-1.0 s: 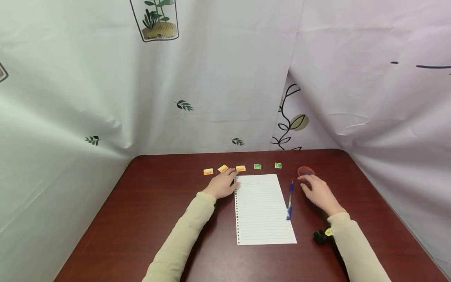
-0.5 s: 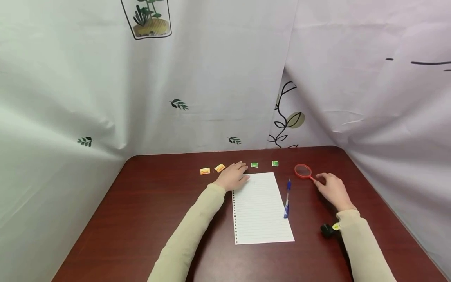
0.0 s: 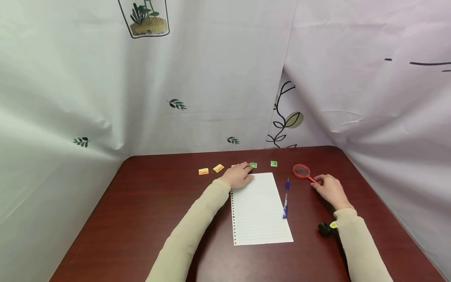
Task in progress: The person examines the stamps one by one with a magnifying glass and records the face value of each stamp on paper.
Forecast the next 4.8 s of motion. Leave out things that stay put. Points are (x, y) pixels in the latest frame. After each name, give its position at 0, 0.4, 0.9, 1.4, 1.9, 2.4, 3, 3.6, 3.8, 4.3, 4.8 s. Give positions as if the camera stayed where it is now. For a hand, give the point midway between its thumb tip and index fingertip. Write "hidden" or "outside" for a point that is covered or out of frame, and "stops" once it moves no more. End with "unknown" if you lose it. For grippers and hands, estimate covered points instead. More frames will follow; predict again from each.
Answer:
red magnifying glass: (304, 173) (305, 173) (304, 173) (304, 172) (288, 162) (268, 162) (261, 166) (261, 170) stops
right hand: (313, 184) (313, 184) (313, 184) (312, 182) (295, 172) (274, 172) (268, 176) stops

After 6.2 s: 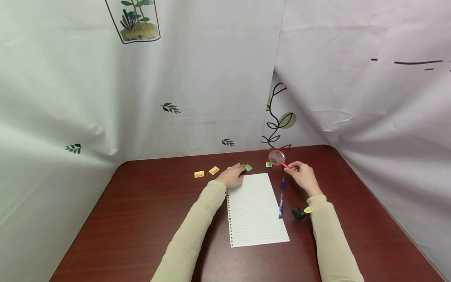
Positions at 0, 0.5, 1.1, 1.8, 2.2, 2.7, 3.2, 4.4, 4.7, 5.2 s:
red magnifying glass: (280, 160) (288, 163) (290, 168) stops
blue ballpoint pen: (282, 199) (282, 199) (282, 199) (282, 199) (282, 199) (282, 199) (281, 199) (263, 189) (261, 187) (260, 179)
right hand: (286, 170) (295, 172) (297, 177) (296, 179) (294, 174) (286, 182) (281, 188) (275, 188) (274, 188) (273, 184)

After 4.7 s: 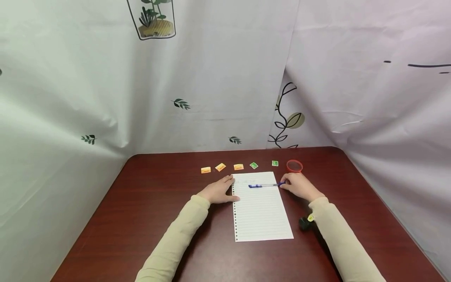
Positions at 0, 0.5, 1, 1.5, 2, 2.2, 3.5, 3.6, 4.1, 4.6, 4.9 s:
blue ballpoint pen: (268, 185) (267, 176) (266, 164) (271, 159) (279, 156) (282, 156) (277, 167) stops
right hand: (280, 187) (279, 183) (276, 176) (275, 173) (275, 172) (276, 171) (264, 174) stops

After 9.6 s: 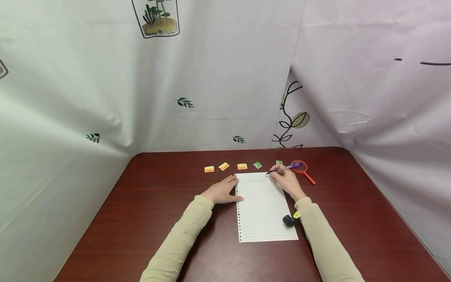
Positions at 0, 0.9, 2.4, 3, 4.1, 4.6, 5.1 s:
blue ballpoint pen: (284, 168) (287, 185) (287, 200) stops
right hand: (269, 174) (278, 177) (289, 189) stops

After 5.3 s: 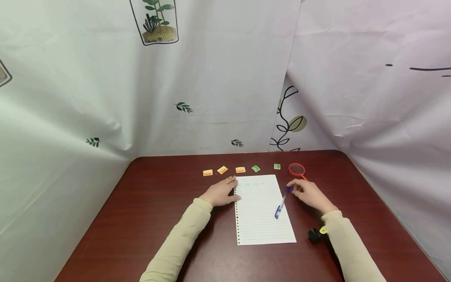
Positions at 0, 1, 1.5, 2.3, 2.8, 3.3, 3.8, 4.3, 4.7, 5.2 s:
red magnifying glass: (299, 172) (299, 172) (299, 171) (299, 172) (297, 173) (290, 163) (282, 169) (283, 171) stops
left hand: (236, 191) (253, 180) (267, 177) stops
right hand: (289, 191) (302, 181) (306, 181) (305, 184) (305, 183) (299, 175) (292, 179) (293, 182) stops

